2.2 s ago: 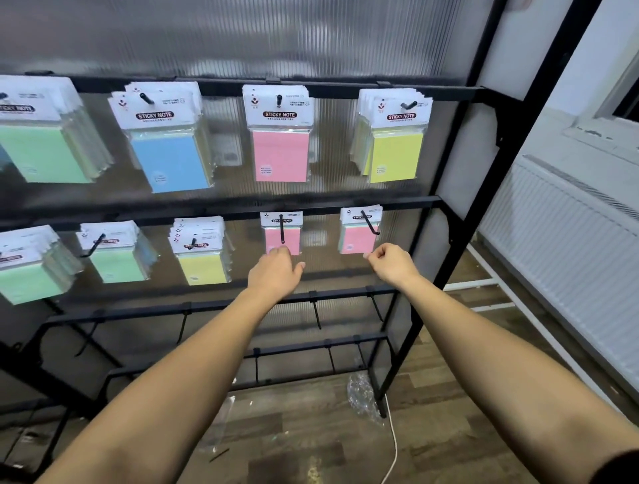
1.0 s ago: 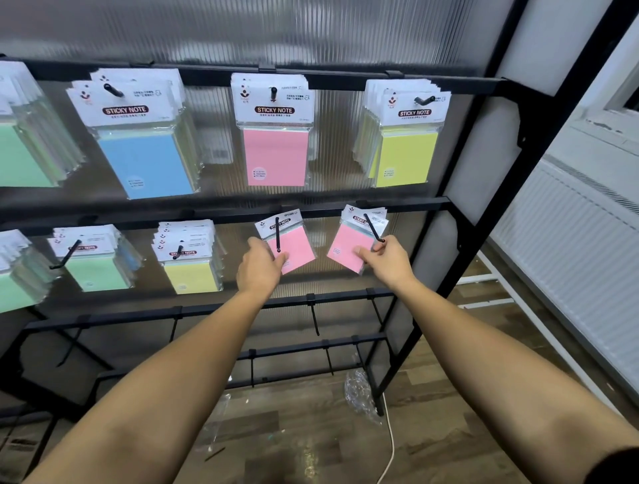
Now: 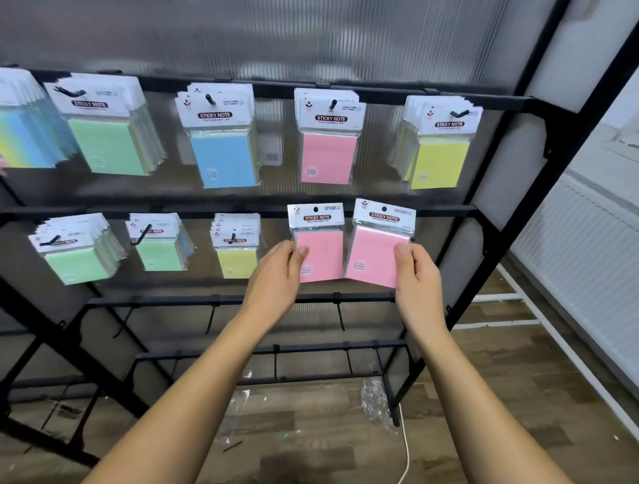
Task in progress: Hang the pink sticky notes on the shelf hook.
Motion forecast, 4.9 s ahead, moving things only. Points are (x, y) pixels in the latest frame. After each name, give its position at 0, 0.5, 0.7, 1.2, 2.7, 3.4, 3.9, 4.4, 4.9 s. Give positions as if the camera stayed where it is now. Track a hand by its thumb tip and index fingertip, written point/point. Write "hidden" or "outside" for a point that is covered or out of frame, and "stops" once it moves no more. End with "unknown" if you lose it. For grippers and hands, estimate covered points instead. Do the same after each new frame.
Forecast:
pink sticky note pack: (318, 244) (303, 208) (301, 205) (292, 210) (337, 169) (336, 145) (334, 147) stops
pink sticky note pack: (378, 245) (344, 161) (336, 146) (331, 146) (332, 112) hidden hidden hidden hidden
left hand: (302, 247)/(295, 269) (286, 210)/(279, 234) (285, 209)/(279, 232) (278, 213)/(277, 233) (298, 133)/(294, 144) (318, 98)/(307, 109) (309, 127)/(295, 141) (323, 244)/(315, 250) (345, 263)/(332, 263)
right hand: (401, 244)/(392, 265) (372, 155)/(365, 182) (362, 138)/(358, 166) (355, 143)/(352, 171) (357, 175)/(361, 200) (355, 151)/(361, 179) (353, 166)/(351, 194) (363, 253)/(366, 269) (393, 257)/(401, 268)

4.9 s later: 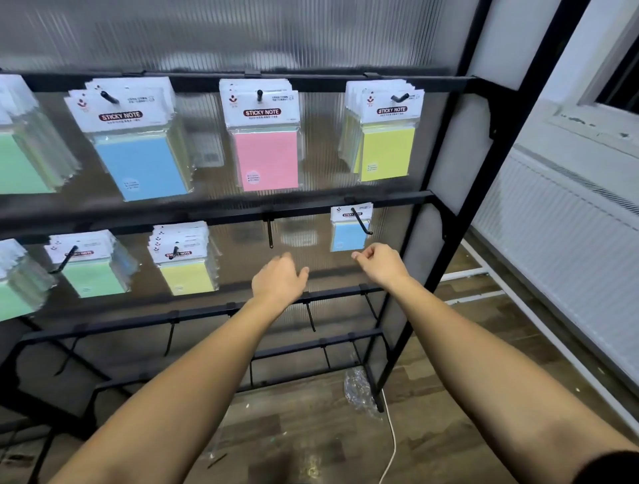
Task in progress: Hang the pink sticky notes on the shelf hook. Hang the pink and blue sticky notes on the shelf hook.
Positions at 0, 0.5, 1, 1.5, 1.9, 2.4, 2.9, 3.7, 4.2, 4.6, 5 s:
blue sticky note pack: (350, 228) (350, 227) (356, 234) (384, 257) (397, 255) (397, 243) (395, 276) (226, 285) (102, 281) (97, 238) (107, 151)
pink sticky note pack: hidden hidden hidden (350, 225) (350, 225) (350, 225) (357, 259) (164, 293) (37, 288) (50, 270) (46, 236)
left hand: (305, 264)/(291, 265) (308, 259)/(299, 256) (313, 265)/(305, 269) (325, 272)/(316, 281) (337, 252)/(319, 242) (346, 237)/(337, 241) (341, 257)/(338, 276) (154, 300)/(156, 313) (33, 298)/(33, 287) (38, 277)/(38, 269) (27, 243)/(22, 236)
right hand: (354, 252)/(363, 262) (346, 238)/(362, 237) (366, 236)/(377, 256) (401, 254)/(412, 280) (414, 255)/(416, 280) (413, 245)/(413, 268) (415, 277)/(419, 306) (250, 283)/(259, 311) (121, 284)/(135, 309) (118, 242)/(123, 261) (121, 151)/(125, 176)

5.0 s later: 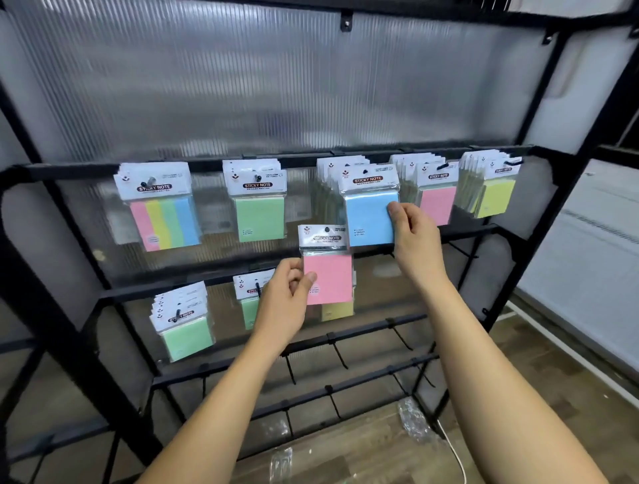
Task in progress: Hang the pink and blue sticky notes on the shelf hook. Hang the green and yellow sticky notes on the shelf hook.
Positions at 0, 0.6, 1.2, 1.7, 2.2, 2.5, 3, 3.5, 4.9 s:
blue sticky note pack: (370, 206) (368, 203) (357, 202) stops
pink sticky note pack: (326, 265) (330, 265) (344, 287) (421, 257) (460, 204) (453, 195) (441, 198) (435, 197) (435, 197)
green sticky note pack: (254, 299) (254, 299) (254, 299) (254, 299) (254, 299) (254, 299) (254, 299) (254, 299) (266, 306)
left hand: (313, 271)/(312, 266) (317, 272)/(314, 267) (330, 295)/(325, 288) (407, 264)/(400, 260) (427, 251)/(431, 254) (422, 257)/(428, 262) (412, 260)/(416, 264) (364, 310)/(367, 312) (268, 319)/(254, 322)
right hand: (392, 205)/(385, 221) (389, 200)/(401, 225) (382, 267)/(380, 290) (431, 262)/(431, 276) (476, 206)/(477, 229) (470, 195)/(475, 218) (457, 202)/(466, 227) (388, 298)/(393, 312) (346, 310)/(351, 323)

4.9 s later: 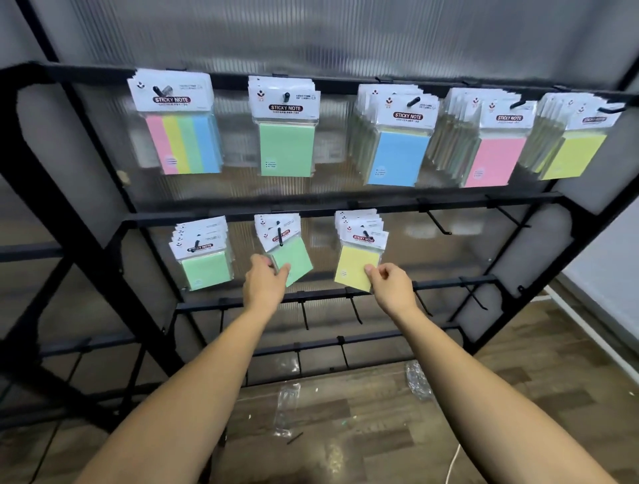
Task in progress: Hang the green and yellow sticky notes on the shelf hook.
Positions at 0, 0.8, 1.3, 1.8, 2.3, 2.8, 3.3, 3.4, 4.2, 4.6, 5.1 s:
green sticky note pack: (286, 250) (317, 269) (417, 247) (512, 216) (548, 190) (554, 179) (546, 182) (539, 185) (415, 228) (291, 238) (290, 199)
yellow sticky note pack: (359, 259) (376, 267) (477, 255) (572, 223) (613, 187) (608, 147) (588, 148) (588, 146) stops
left hand: (286, 264)/(271, 264) (307, 277)/(299, 300) (407, 252)/(397, 272) (505, 220)/(489, 240) (546, 196)/(543, 216) (556, 186)/(556, 206) (549, 188)/(561, 202) (546, 191)/(550, 202) (414, 237)/(408, 261) (275, 251)/(278, 272) (242, 226)/(246, 237)
right hand: (368, 265)/(372, 280) (394, 270)/(405, 295) (501, 260)/(497, 286) (603, 228)/(586, 250) outside/(631, 210) outside/(628, 174) (622, 152)/(621, 175) (618, 149)/(627, 172) (450, 225)/(440, 247) (312, 239)/(316, 257) (306, 201)/(310, 226)

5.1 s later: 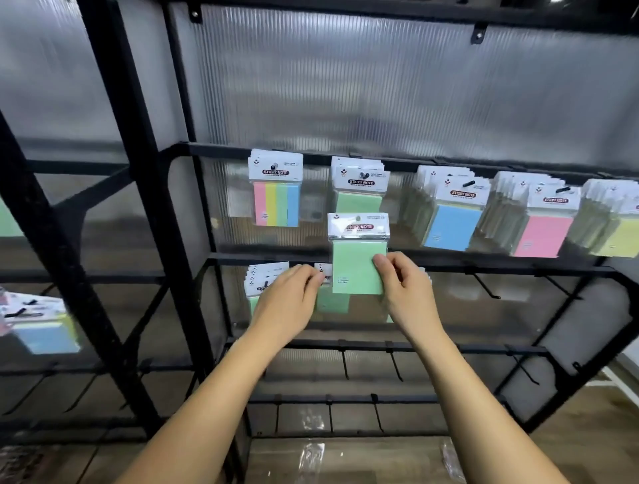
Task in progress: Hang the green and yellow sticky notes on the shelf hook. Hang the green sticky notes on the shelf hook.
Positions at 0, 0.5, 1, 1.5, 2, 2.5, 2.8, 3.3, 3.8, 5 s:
green sticky note pack: (358, 253) (367, 212) (361, 211) (357, 202) (357, 202) (357, 202) (357, 202) (357, 202) (357, 202) hidden
green sticky note pack: (330, 290) (330, 290) (330, 290) (330, 290) (330, 290) (333, 289) (336, 290) (341, 307) (336, 315) (308, 242)
green sticky note pack: (405, 298) (405, 298) (405, 298) (405, 298) (405, 298) (407, 299) (406, 303) (414, 316) (392, 312) (362, 207)
left hand: (319, 273)/(319, 282) (326, 268)/(323, 276) (327, 269)/(325, 276) (327, 286)/(323, 295) (326, 312)/(316, 315) (332, 303)/(312, 297) (335, 304)/(318, 302) (337, 313)/(333, 323) (319, 317)/(319, 328) (289, 246)/(291, 264)
right hand: (375, 257)/(376, 278) (387, 213)/(384, 235) (378, 212)/(376, 233) (371, 249)/(364, 267) (387, 317)/(401, 340) (399, 307)/(420, 313) (404, 311)/(418, 323) (422, 321)/(424, 343) (402, 315)/(411, 341) (387, 210)/(389, 238)

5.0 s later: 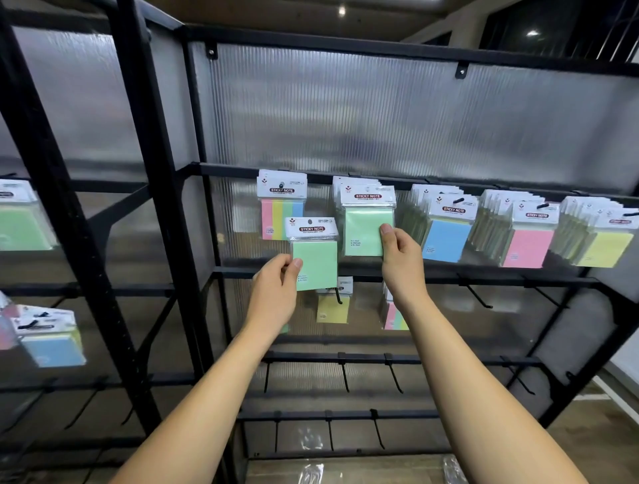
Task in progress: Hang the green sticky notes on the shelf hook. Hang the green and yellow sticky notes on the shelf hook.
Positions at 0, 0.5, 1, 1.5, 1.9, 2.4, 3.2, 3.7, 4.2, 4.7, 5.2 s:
green sticky note pack: (313, 254) (312, 257) (308, 262) (352, 260) (369, 241) (366, 221) (363, 223) stops
left hand: (296, 258)/(299, 275) (294, 261)/(299, 274) (290, 265)/(294, 279) (334, 263)/(331, 279) (330, 267)/(338, 281) (333, 264)/(338, 274) (333, 265)/(335, 276) (316, 292)/(317, 301) (276, 331)/(278, 337) (263, 327)/(244, 320) (268, 329)/(256, 331)
right hand: (386, 224)/(388, 250) (382, 229)/(385, 255) (364, 266)/(355, 282) (368, 261)/(363, 278) (390, 239)/(378, 254) (387, 219)/(376, 237) (382, 221)/(390, 247) (359, 278)/(351, 293) (328, 325)/(329, 340) (326, 324)/(332, 338) (333, 319)/(347, 311)

